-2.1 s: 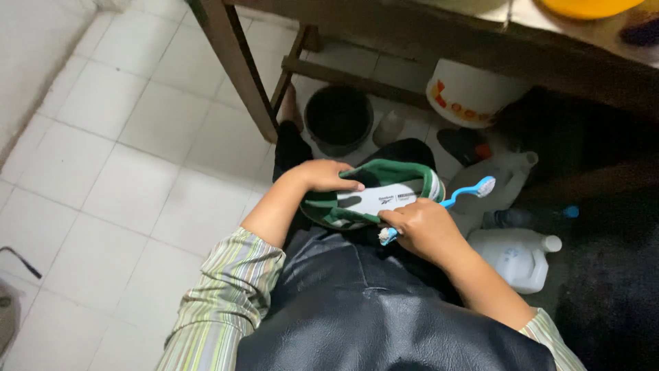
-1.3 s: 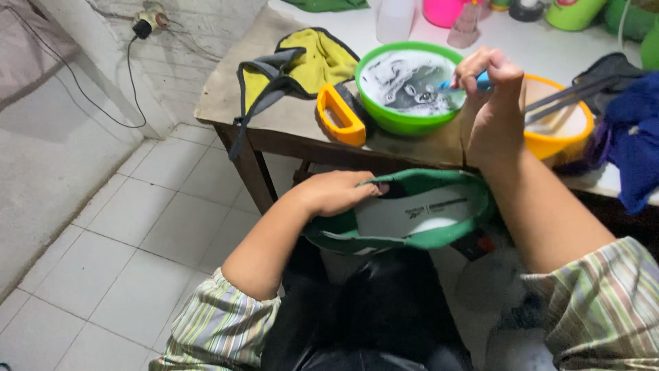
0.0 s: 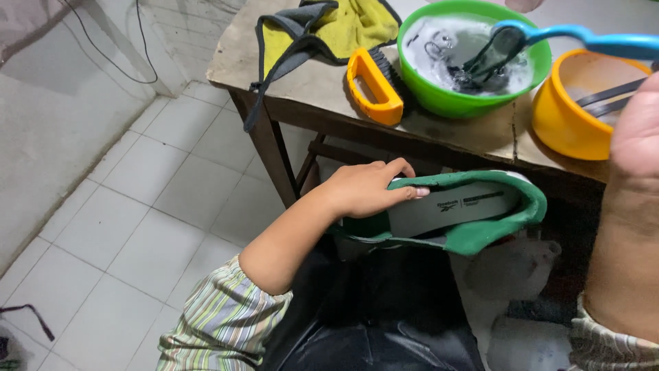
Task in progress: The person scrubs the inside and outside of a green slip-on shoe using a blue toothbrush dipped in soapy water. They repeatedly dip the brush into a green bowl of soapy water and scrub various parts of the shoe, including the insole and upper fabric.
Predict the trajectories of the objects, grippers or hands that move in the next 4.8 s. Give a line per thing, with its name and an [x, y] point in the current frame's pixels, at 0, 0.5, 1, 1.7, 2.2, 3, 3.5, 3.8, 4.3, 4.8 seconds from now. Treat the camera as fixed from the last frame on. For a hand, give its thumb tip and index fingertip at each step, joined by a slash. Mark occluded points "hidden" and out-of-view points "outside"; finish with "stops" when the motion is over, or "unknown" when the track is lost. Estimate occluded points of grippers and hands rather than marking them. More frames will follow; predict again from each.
green slip-on shoe: [438, 211] [426, 242] [426, 273] [421, 273] [425, 274] [424, 274] [422, 271] stops
blue long-handled toothbrush: hidden hidden [512, 296] [468, 299] [491, 299] [504, 293] [465, 304] [471, 301] [467, 317] [482, 321]
left hand: [425, 190]/[410, 179] [419, 230]/[401, 219] [416, 278]/[404, 245] [412, 282]/[404, 250] [416, 283]/[405, 249] [418, 284]/[406, 248] [416, 282]/[406, 247] [419, 284]/[407, 247] [414, 273]/[403, 246] [406, 267]/[403, 247]

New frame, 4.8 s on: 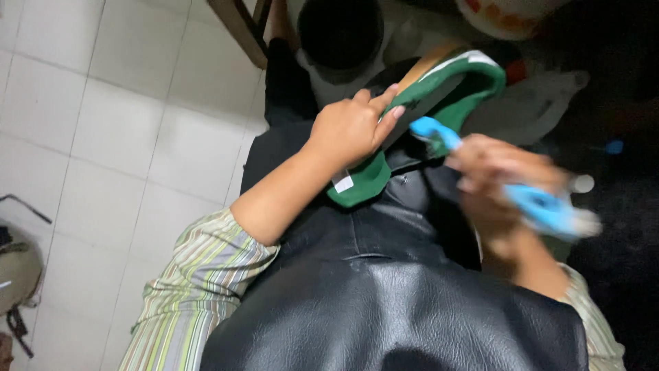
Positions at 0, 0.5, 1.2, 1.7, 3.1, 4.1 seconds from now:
blue long-handled toothbrush: [494, 175] [510, 188] [542, 167] [498, 137] [516, 140] [510, 147]
left hand: [398, 115]/[396, 88] [399, 120]/[398, 93] [411, 122]/[402, 91] [406, 126]/[401, 93] [411, 127]/[402, 92] [413, 126]/[402, 92]
right hand: [431, 145]/[425, 175] [470, 164]/[471, 187] [536, 125]/[504, 173] [499, 111]/[489, 149] [537, 109]/[506, 148] [553, 118]/[517, 150]

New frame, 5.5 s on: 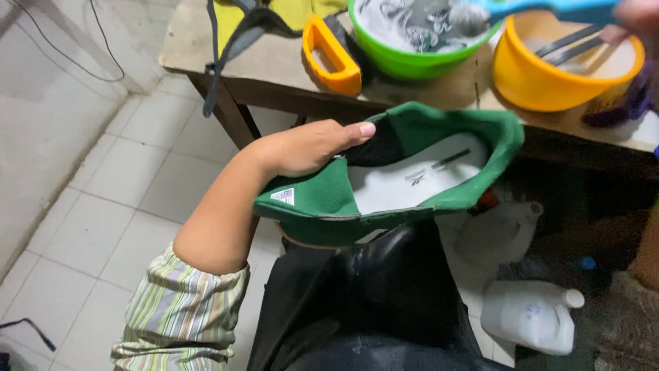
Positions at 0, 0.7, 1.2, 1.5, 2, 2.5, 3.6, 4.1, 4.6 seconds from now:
green slip-on shoe: [389, 177] [395, 164] [392, 168] [396, 163] [401, 162] [409, 166] [404, 239] stops
blue long-handled toothbrush: [561, 6] [521, 37] outside outside [546, 41] outside [450, 254] [447, 255] [469, 237]
left hand: [367, 128]/[373, 140] [384, 108]/[385, 132] [385, 114]/[354, 145] [389, 109]/[351, 132] [391, 109]/[352, 125] [403, 113]/[360, 128] [397, 244]/[392, 216] [404, 255]/[399, 223] [395, 247]/[397, 223]
right hand: [636, 48]/[599, 42] [481, 67]/[463, 41] [498, 4]/[516, 0] [479, 7]/outside [575, 117]/[497, 29] outside [473, 236]/[467, 252] [477, 229]/[461, 247] [505, 207]/[488, 225]

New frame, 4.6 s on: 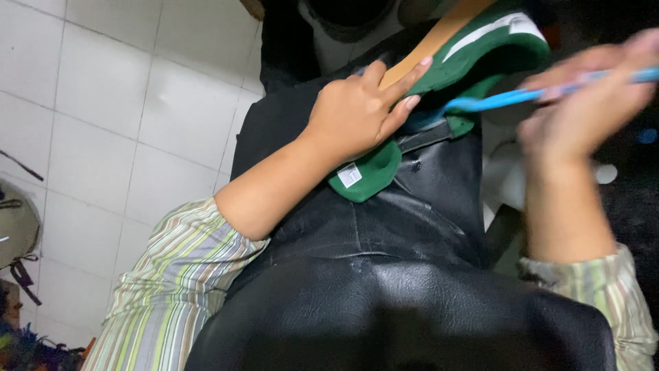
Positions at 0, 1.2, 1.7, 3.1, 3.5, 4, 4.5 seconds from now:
blue long-handled toothbrush: [541, 94] [518, 97] [555, 79] [579, 93] [473, 160] [469, 175] [479, 196]
left hand: [414, 102]/[427, 62] [414, 100]/[422, 69] [404, 91]/[412, 66] [415, 96]/[422, 61] [418, 93]/[421, 60] stops
right hand: [647, 41]/[585, 75] [629, 39]/[551, 81] outside/[613, 69] outside/[657, 94] [484, 205]/[476, 195] [474, 189]/[478, 213] [484, 204]/[480, 205]

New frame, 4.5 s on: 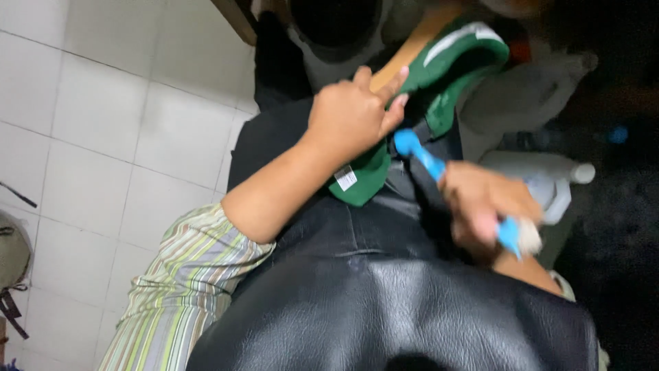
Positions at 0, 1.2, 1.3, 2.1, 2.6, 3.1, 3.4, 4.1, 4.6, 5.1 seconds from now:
green slip-on shoe: [417, 100] [409, 95] [402, 91] [404, 90] [405, 86] [409, 90] stops
blue long-handled toothbrush: [461, 190] [466, 184] [462, 181] [457, 148] [466, 143] [467, 145] [470, 165] [461, 154] [462, 167] [467, 165]
left hand: [404, 103]/[405, 69] [391, 91]/[393, 64] [384, 88]/[385, 62] [383, 82]/[362, 96] [387, 84]/[388, 62] [395, 87]/[396, 60] stops
right hand: [465, 195]/[464, 199] [471, 183]/[465, 197] [474, 229]/[481, 212] [488, 190]/[462, 178] [500, 138]/[479, 168] [509, 137]/[489, 156] [486, 188]/[482, 191] [489, 179]/[465, 181] [471, 160]/[485, 177] [491, 155]/[464, 189]

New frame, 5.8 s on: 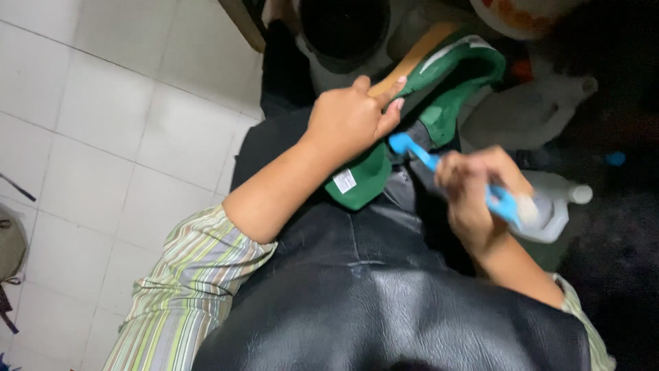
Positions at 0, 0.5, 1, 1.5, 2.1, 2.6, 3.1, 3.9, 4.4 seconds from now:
blue long-handled toothbrush: [460, 179] [457, 183] [454, 179] [491, 160] [516, 173] [530, 140] [522, 141] [564, 117] [485, 139]
right hand: [469, 158]/[461, 190] [465, 171]/[459, 201] [460, 165]/[458, 196] [519, 143]/[497, 157] [551, 154]/[517, 166] [630, 117]/[550, 153] [609, 98]/[562, 131] [657, 97]/[607, 137] [562, 97]/[513, 130]

